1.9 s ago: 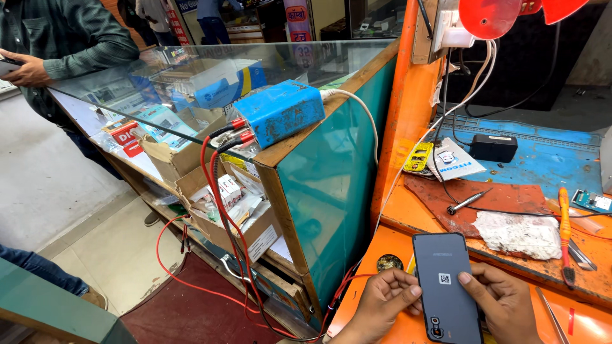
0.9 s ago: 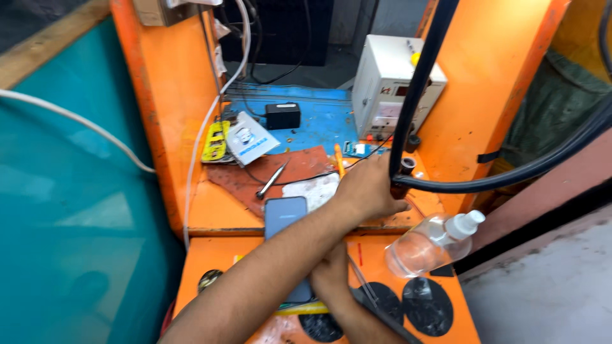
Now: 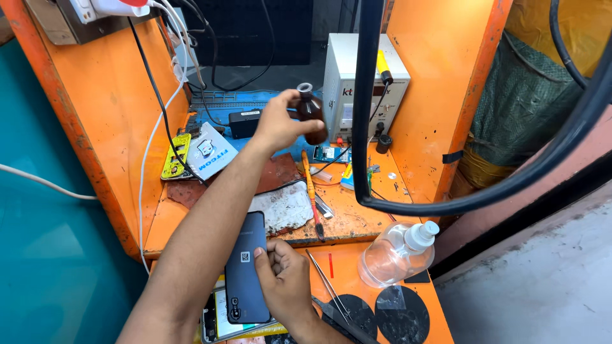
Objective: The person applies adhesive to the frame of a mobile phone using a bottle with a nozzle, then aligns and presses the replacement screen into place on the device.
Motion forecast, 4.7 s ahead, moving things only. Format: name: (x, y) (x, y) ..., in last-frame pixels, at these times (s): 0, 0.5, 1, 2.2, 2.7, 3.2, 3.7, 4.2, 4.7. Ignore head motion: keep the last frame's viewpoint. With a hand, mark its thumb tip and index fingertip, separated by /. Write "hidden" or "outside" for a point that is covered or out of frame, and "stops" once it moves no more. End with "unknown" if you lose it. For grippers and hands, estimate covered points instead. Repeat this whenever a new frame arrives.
dark grey phone back cover: (247, 268) (248, 266) (257, 281) (253, 280) (249, 261) (267, 276) (236, 307) stops
brown glass bottle: (311, 117) (298, 109) (300, 125) stops
small blue nozzle bottle: (348, 177) (348, 177) (363, 160) (318, 134) (300, 164) stops
left hand: (320, 128)/(309, 103) (322, 146)/(302, 117) (363, 175)/(351, 155) (322, 149)/(311, 130) (306, 160)/(274, 139) outside outside outside outside
right hand: (256, 250)/(254, 258) (258, 247)/(257, 257) (265, 257)/(265, 248) (264, 249)/(259, 255) (264, 242)/(260, 247) (284, 249)/(303, 246) outside outside outside

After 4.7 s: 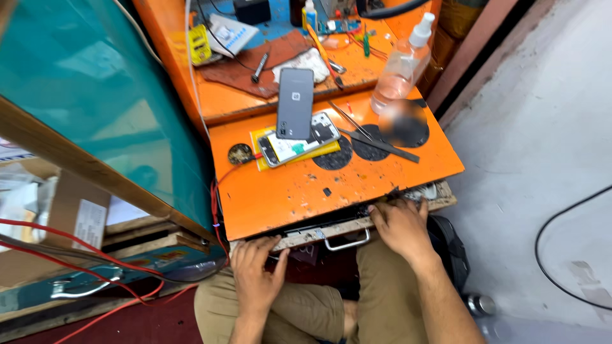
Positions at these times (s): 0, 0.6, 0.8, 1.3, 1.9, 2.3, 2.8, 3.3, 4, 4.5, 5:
wooden drawer with metal handle: (342, 227) (346, 226) (355, 220) stops
yellow glue tube with white nozzle: (380, 205) (373, 208) (382, 206) (399, 206) (386, 170) (366, 137) (361, 133) (359, 132) (365, 133) (365, 135) (376, 137)
left hand: (286, 250)/(276, 237) (288, 250)/(278, 238) (289, 250)/(278, 238) (290, 252)/(279, 239) (345, 211)/(336, 176) (361, 153)/(364, 138) (355, 144)/(359, 127) (355, 137)/(355, 115) (362, 138)/(362, 124) (361, 137)/(362, 131) (312, 113)/(268, 91)
right hand: (376, 205)/(381, 200) (376, 209)/(384, 208) (370, 211)/(383, 202) (401, 209)/(409, 195) (388, 161)/(386, 147) (372, 127)/(373, 115) (367, 126)/(369, 115) (358, 138)/(365, 128) (366, 145)/(366, 128) (365, 147)/(363, 137) (380, 140)/(379, 133)

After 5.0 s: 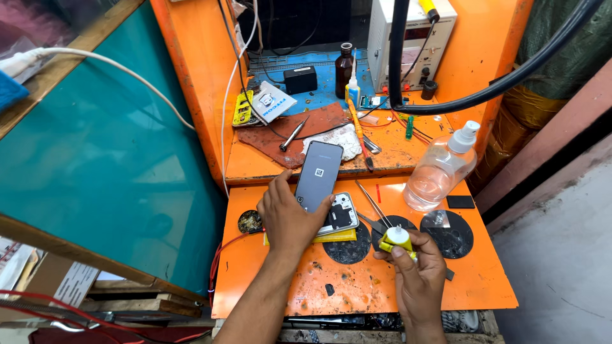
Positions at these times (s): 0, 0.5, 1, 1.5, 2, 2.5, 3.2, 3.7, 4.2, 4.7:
dark grey phone back cover: (318, 177) (335, 173) (356, 198) (364, 201) (364, 201) (365, 203) (367, 204) stops
yellow glue tube with white nozzle: (397, 241) (403, 237) (394, 240) (358, 248) (354, 249) (353, 251) (365, 249) (378, 246) (388, 245) (397, 243)
left hand: (331, 198)/(287, 170) (321, 188)/(319, 181) (325, 189)/(342, 180) (331, 193)/(349, 177) (333, 194)/(350, 178) (334, 196)/(352, 180) stops
right hand: (400, 247)/(400, 236) (402, 243)/(401, 232) (388, 246)/(400, 228) (354, 255)/(364, 237) (347, 256)/(356, 238) (352, 259)/(358, 244) (365, 257)/(370, 242) (375, 253)/(382, 239) (383, 251)/(391, 239) (392, 250)/(401, 238)

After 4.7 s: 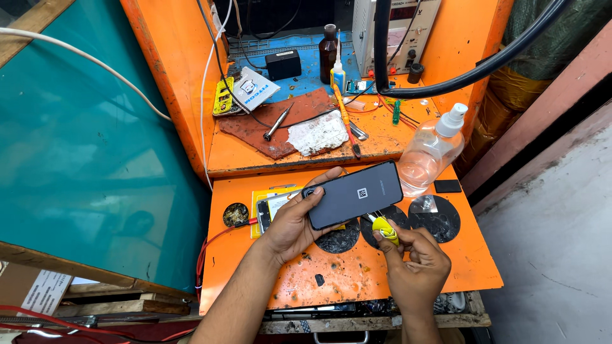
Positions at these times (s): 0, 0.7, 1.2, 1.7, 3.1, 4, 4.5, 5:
dark grey phone back cover: (353, 195) (354, 195) (354, 195) (355, 196) (361, 210) (367, 220) (367, 226) (358, 228)
yellow glue tube with white nozzle: (384, 229) (398, 226) (409, 224) (418, 223) (426, 222) (431, 222) (426, 222) (401, 220)
left hand: (320, 186)/(339, 171) (321, 187)/(339, 171) (321, 187)/(339, 171) (322, 188)/(340, 172) (331, 197)/(349, 185) (339, 205)/(360, 195) (339, 207)/(360, 199) (333, 212)/(350, 206)
right hand: (379, 236)/(388, 224) (394, 231)/(402, 223) (404, 227)/(414, 217) (411, 225)/(423, 218) (420, 225)/(431, 220) (424, 225)/(436, 221) (422, 230)/(431, 226) (367, 218)/(375, 207)

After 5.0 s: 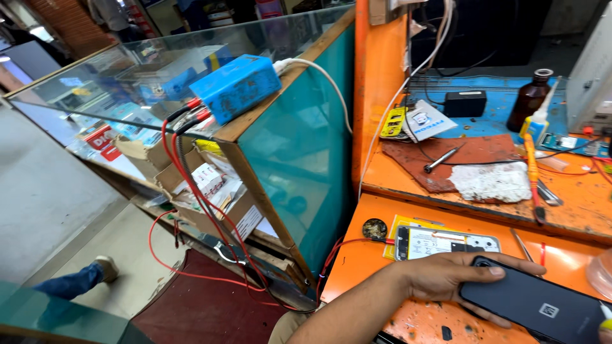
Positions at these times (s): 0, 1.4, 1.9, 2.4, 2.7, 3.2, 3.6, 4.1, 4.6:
dark grey phone back cover: (535, 304) (566, 317) (570, 322) (576, 325) (580, 327) (576, 320) (572, 306) (561, 279) (554, 264)
yellow glue tube with white nozzle: (607, 325) (576, 329) (555, 326) (534, 323) (525, 322) (515, 320) (509, 319) (497, 317) (494, 317)
left hand: (505, 271)/(527, 274) (533, 294)/(562, 290) (513, 254)/(566, 294) (517, 266)/(571, 297) (521, 271)/(574, 300) (516, 264)/(569, 293) (508, 254)/(566, 280) (488, 237)/(545, 249) (480, 227)/(536, 234)
right hand: (546, 298)/(564, 291) (564, 333)/(588, 330) (546, 332)/(568, 325) (527, 330)/(547, 323) (519, 330)/(539, 322) (509, 328)/(527, 319) (502, 328)/(520, 318) (490, 329)/(509, 316) (490, 328)/(506, 316)

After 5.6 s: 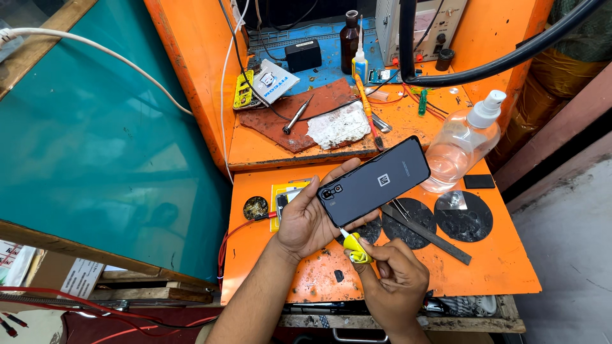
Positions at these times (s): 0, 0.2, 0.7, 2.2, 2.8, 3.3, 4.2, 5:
yellow glue tube with white nozzle: (355, 247) (358, 247) (357, 248) (370, 244) (382, 240) (391, 236) (412, 230) (425, 228)
right hand: (355, 258)/(361, 244) (358, 257)/(364, 243) (355, 258)/(362, 244) (369, 254)/(376, 244) (381, 248)/(388, 240) (390, 243)/(397, 238) (408, 236)/(418, 236) (419, 232)/(431, 232)

